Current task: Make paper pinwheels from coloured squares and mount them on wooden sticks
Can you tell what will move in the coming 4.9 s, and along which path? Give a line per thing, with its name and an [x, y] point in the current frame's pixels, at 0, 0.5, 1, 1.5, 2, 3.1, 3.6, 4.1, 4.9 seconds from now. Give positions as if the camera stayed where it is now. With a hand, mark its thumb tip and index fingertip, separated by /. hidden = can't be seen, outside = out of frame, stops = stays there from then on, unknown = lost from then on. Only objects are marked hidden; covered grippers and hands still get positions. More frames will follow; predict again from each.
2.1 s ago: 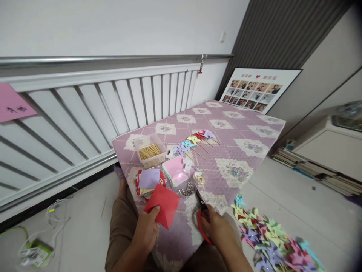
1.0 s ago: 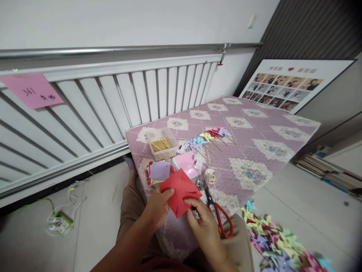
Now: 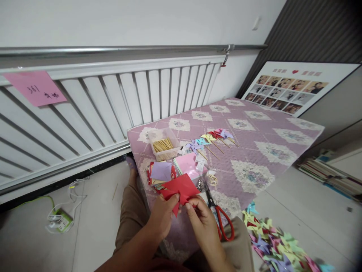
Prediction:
left hand: [180, 194]/[180, 194] [182, 196]/[183, 197] [182, 196]/[182, 198] [182, 196]/[182, 198] [180, 199]/[180, 200] [180, 197]/[180, 195] [186, 196]/[186, 194] [188, 195]/[186, 197] [181, 186]/[180, 182]
right hand: [187, 203]/[187, 210] [188, 202]/[188, 211] [188, 202]/[188, 211] [187, 202]/[187, 212] [195, 199]/[193, 192] [189, 192]/[192, 188] [187, 193]/[191, 185] [188, 191]/[191, 185] [192, 210]/[192, 201]

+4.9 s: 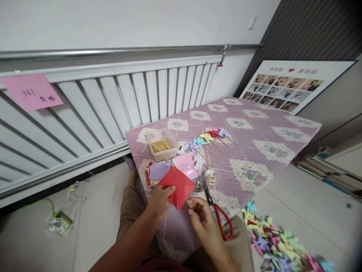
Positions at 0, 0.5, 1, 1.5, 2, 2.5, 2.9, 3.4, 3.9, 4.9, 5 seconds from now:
red paper square for a pinwheel: [177, 187] [180, 190] [181, 190] [182, 190] [182, 191] [184, 197] [185, 197] [184, 197] [185, 199] [189, 191] [188, 190]
left hand: [178, 186]/[178, 182] [182, 190]/[181, 188] [184, 192]/[183, 191] [182, 194]/[180, 196] [181, 194]/[182, 198] [180, 200]/[175, 204] [179, 200]/[172, 203] [179, 200]/[172, 203] [178, 201]/[171, 202] [187, 195]/[184, 191] [187, 192]/[184, 189]
right hand: [189, 209]/[190, 200] [187, 207]/[183, 201] [187, 199]/[187, 206] [188, 197]/[189, 206] [187, 198]/[187, 206] [193, 196]/[189, 193] [185, 199]/[182, 195] [184, 198]/[181, 193] [182, 201]/[180, 198] [187, 190]/[187, 189] [186, 191]/[186, 188]

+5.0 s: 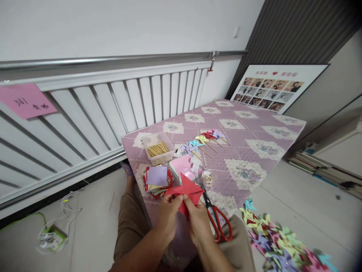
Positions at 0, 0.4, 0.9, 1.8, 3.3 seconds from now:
red paper square for a pinwheel: [185, 193] [183, 193] [181, 192] [178, 190] [176, 190]
right hand: [183, 193]/[182, 191] [182, 194]/[180, 190] [187, 205]/[187, 196] [183, 200]/[183, 208] [188, 202]/[187, 205]

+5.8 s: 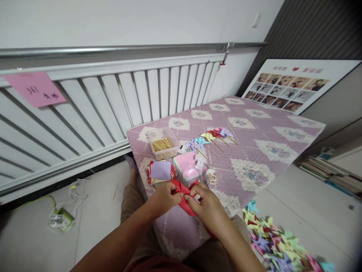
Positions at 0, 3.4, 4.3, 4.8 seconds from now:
red paper square for a pinwheel: [184, 196] hidden [174, 195] [173, 196]
right hand: [188, 195]/[192, 200] [186, 215]/[184, 214] unknown

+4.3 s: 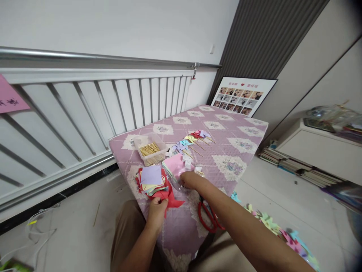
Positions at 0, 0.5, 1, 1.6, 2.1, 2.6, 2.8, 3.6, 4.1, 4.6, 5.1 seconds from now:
red paper square for a pinwheel: [167, 198] [167, 199] [167, 199] [166, 198] [168, 200] [178, 201] [181, 202] [183, 206] stops
small metal thumbtack: hidden hidden hidden [185, 193] [183, 205] [188, 205] [185, 208] [187, 212] [187, 213] [186, 212] [187, 216]
left hand: [167, 198]/[167, 201] [168, 198]/[167, 200] [168, 198]/[167, 201] [168, 198]/[167, 201] [171, 199]/[169, 202] [177, 203]/[176, 210] [179, 206]/[180, 212] [183, 211]/[183, 217] [184, 212]/[184, 217] stops

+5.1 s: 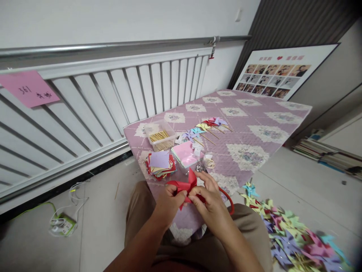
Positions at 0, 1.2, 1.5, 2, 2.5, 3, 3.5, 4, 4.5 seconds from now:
right hand: [192, 193]/[190, 199] [191, 193]/[190, 200] [190, 193]/[191, 201] [189, 193]/[193, 197] [187, 193]/[185, 190] [188, 193]/[186, 192] [188, 193]/[185, 191] [187, 192]/[184, 192] [184, 190]/[183, 194]

